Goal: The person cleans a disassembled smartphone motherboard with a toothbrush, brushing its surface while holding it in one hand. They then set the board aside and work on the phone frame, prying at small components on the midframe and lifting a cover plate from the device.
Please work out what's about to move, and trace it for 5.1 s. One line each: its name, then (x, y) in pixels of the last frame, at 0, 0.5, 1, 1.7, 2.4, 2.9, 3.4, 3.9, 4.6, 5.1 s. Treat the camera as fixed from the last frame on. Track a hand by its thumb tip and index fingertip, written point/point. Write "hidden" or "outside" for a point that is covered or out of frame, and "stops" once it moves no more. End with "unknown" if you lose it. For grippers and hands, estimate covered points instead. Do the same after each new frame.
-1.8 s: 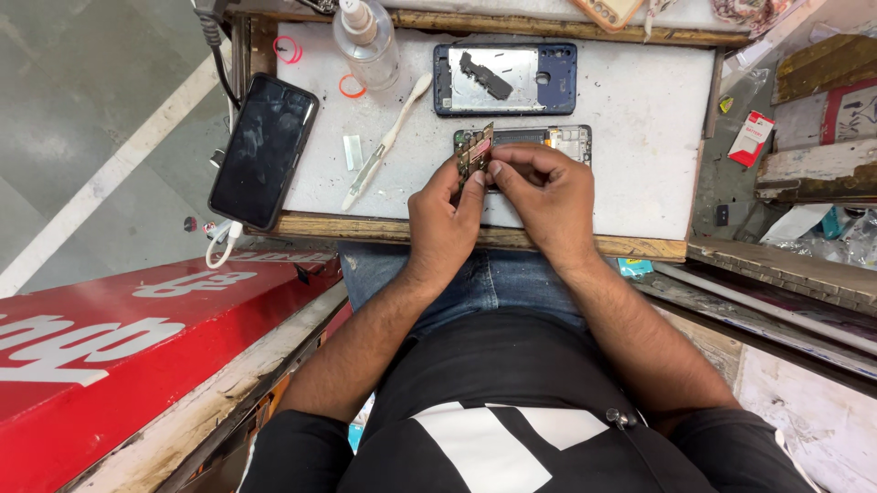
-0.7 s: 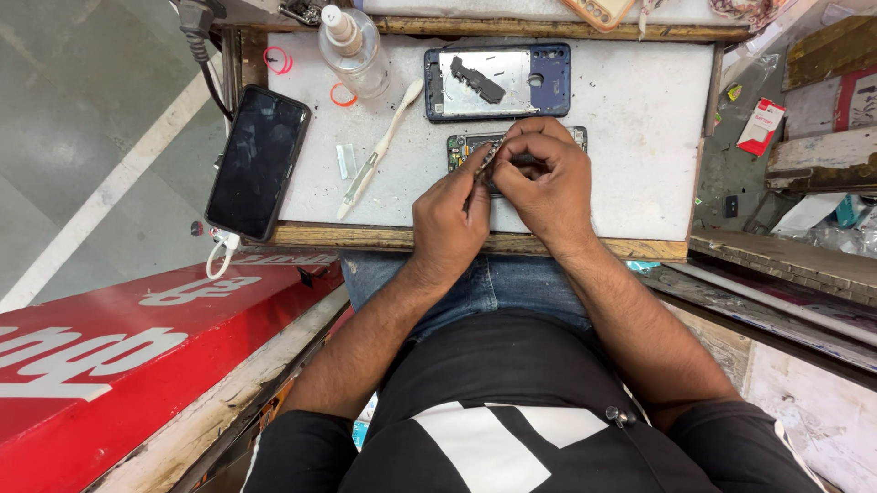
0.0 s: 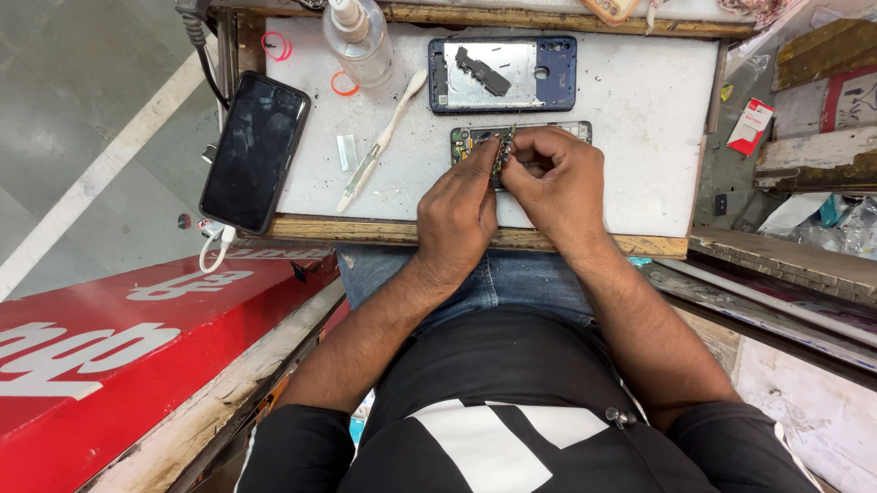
green smartphone motherboard: (502, 156) (479, 154) (476, 148) (484, 158) (503, 156) (500, 173) (525, 208) (555, 155) stops
white toothbrush: (384, 140) (384, 140) (384, 140) (384, 140) (384, 140) (384, 140) (384, 140) (390, 137) (480, 219) (477, 219)
small fingerprint sensor with flex cable: hidden hidden hidden hidden hidden (510, 167) hidden hidden (555, 166) (553, 165)
left hand: (485, 176)/(490, 137) (480, 168)/(479, 131) (475, 166)/(470, 126) (479, 180)/(481, 126) (489, 180)/(484, 131) (475, 187)/(483, 162) (508, 197)/(518, 171) (391, 160)/(380, 129) (470, 237)/(513, 198) (469, 236)/(514, 195)
right hand: (505, 156)/(505, 148) (504, 154)/(502, 152) (511, 156)/(509, 132) (507, 161)/(502, 143) (522, 173)/(523, 139) (530, 180)/(516, 152) (564, 155)/(508, 157) (600, 108)/(562, 121) (622, 105)/(570, 141) (618, 105)/(570, 142)

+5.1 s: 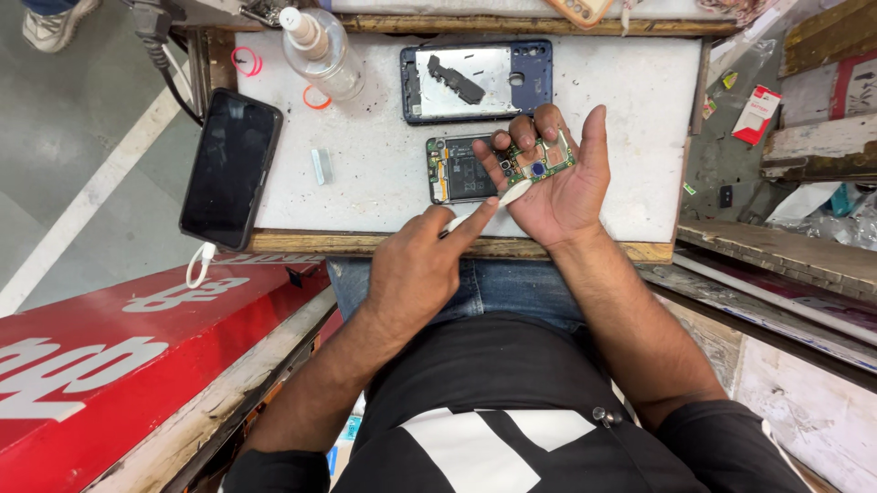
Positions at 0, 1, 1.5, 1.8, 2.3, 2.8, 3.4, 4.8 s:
green smartphone motherboard: (537, 162) (524, 151) (547, 164) (545, 148) (548, 153) (543, 165) (542, 144) (559, 131)
white toothbrush: (460, 226) (455, 110) (487, 176) (494, 214) (483, 203) (486, 146) (491, 111) (479, 173)
small fingerprint sensor with flex cable: (539, 168) (517, 165) (528, 160) (535, 158) (533, 157) (529, 173) (528, 151) (445, 99)
left hand: (455, 241)/(498, 200) (494, 151)/(487, 95) (490, 189)/(510, 134) (479, 228)/(531, 187) (481, 232)/(529, 190) (504, 165)/(497, 145) (508, 139)/(498, 125) (480, 196)/(525, 162)
right hand: (603, 105)/(554, 145) (612, 110)/(534, 71) (622, 100)/(558, 83) (627, 97)/(568, 73) (625, 102)/(573, 76) (635, 125)/(573, 81) (628, 104)/(579, 55) (643, 78)/(573, 66)

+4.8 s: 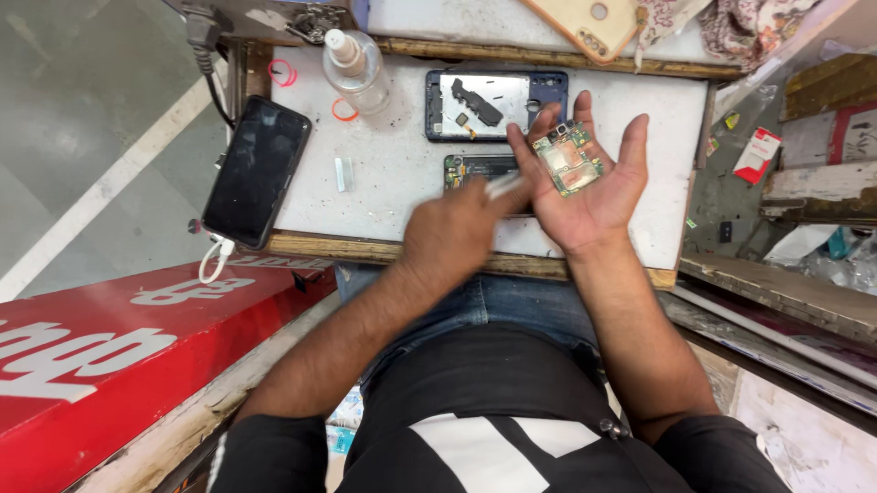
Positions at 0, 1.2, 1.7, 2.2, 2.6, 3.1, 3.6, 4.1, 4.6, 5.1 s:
green smartphone motherboard: (569, 157) (565, 166) (553, 167) (537, 173) (567, 180) (576, 182) (573, 186) (575, 170) (565, 182) (561, 179)
white toothbrush: (491, 192) (500, 205) (490, 160) (497, 153) (494, 206) (522, 236) (506, 217) (392, 161) (396, 158) (296, 104)
left hand: (489, 215)/(535, 185) (486, 222)/(529, 193) (522, 193)/(500, 147) (549, 209)/(507, 136) (490, 222)/(515, 175) (503, 247)/(546, 207) (506, 244)/(545, 198) (399, 182)/(408, 135) (409, 159)/(390, 123) (301, 109)/(306, 48)
right hand: (651, 114)/(586, 98) (651, 116)/(585, 106) (640, 140)/(604, 99) (634, 178)/(604, 102) (663, 132)/(607, 95) (671, 136)/(622, 99) (665, 138)/(608, 99) (662, 120)/(605, 97) (644, 122)/(585, 109) (638, 115)/(578, 105)

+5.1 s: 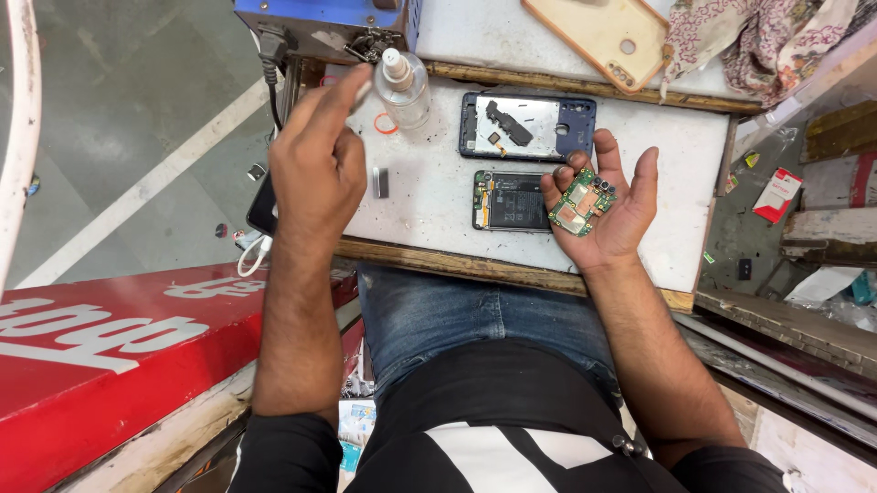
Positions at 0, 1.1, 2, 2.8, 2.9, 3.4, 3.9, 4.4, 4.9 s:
white toothbrush: (343, 116) (476, 311) (521, 237) (539, 245) (535, 256) (535, 235) (532, 248) (537, 241) (519, 232)
left hand: (346, 121)/(357, 66) (467, 285)/(484, 278) (509, 266)/(552, 224) (525, 268)/(567, 223) (525, 270)/(565, 224) (526, 259)/(557, 218) (526, 266)/(556, 225) (525, 264)/(558, 226) (515, 258)/(544, 217)
right hand: (660, 145)/(602, 132) (648, 157)/(588, 145) (663, 157)/(609, 142) (669, 154)/(605, 133) (671, 154)/(608, 131) (661, 147)/(595, 124) (665, 144)/(596, 120) (660, 152)/(590, 126) (663, 153)/(598, 125)

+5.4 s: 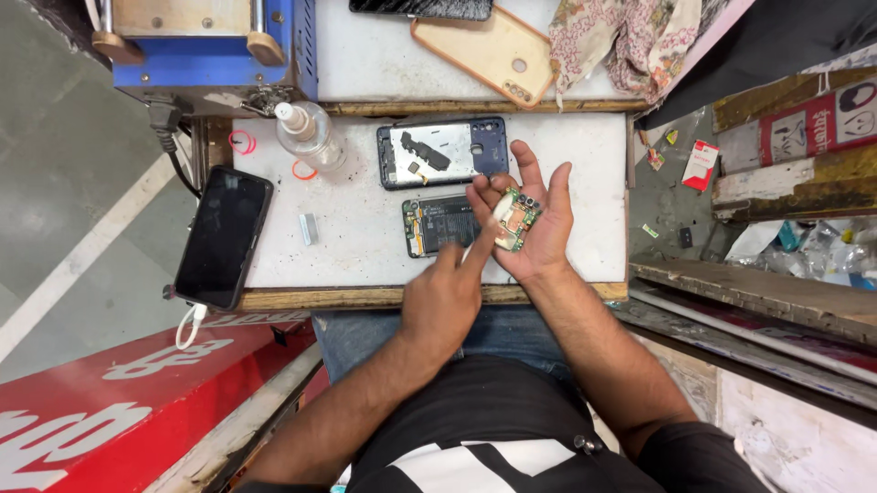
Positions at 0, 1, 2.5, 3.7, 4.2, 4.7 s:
green smartphone motherboard: (514, 219) (523, 234) (567, 201) (524, 229) (531, 225) (533, 223)
white toothbrush: (474, 246) (463, 242) (483, 269) (474, 255) (477, 267) (488, 258)
left hand: (469, 266)/(489, 224) (496, 266)/(492, 252) (486, 282)/(509, 227) (468, 281)/(484, 230) (473, 284)/(496, 228) (474, 281)/(496, 223)
right hand: (574, 152)/(513, 134) (603, 176)/(537, 148) (563, 210)/(525, 183) (523, 232)/(501, 192) (526, 231)/(501, 202) (528, 230)/(504, 200)

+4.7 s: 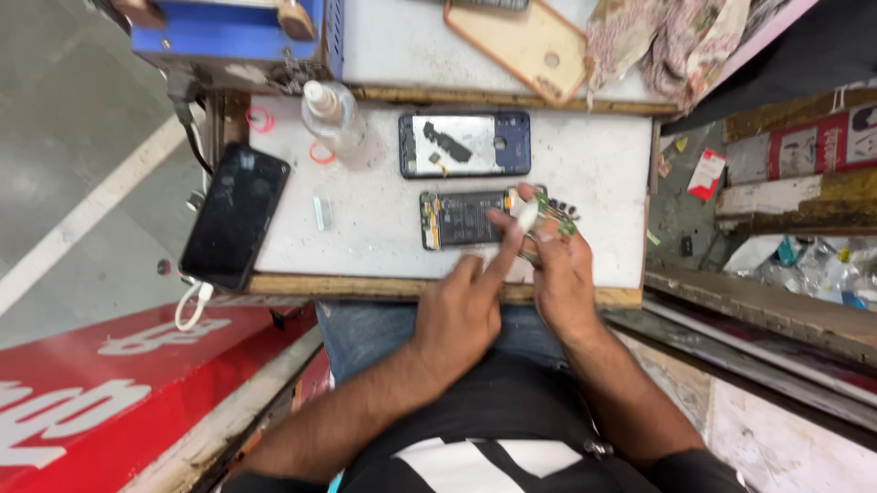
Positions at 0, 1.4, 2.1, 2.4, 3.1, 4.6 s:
green smartphone motherboard: (547, 223) (512, 230) (524, 250) (521, 255) (546, 224) (544, 246)
white toothbrush: (500, 256) (449, 229) (462, 240) (467, 238) (472, 234) (492, 261)
left hand: (483, 277)/(512, 221) (479, 242)/(482, 243) (486, 248)/(498, 250) (490, 244)/(506, 233) (479, 239)/(483, 193) (489, 277)/(526, 234)
right hand: (542, 229)/(518, 197) (542, 241)/(510, 221) (570, 266)/(526, 192) (550, 286)/(509, 202) (626, 181)/(571, 164) (625, 192)/(550, 174)

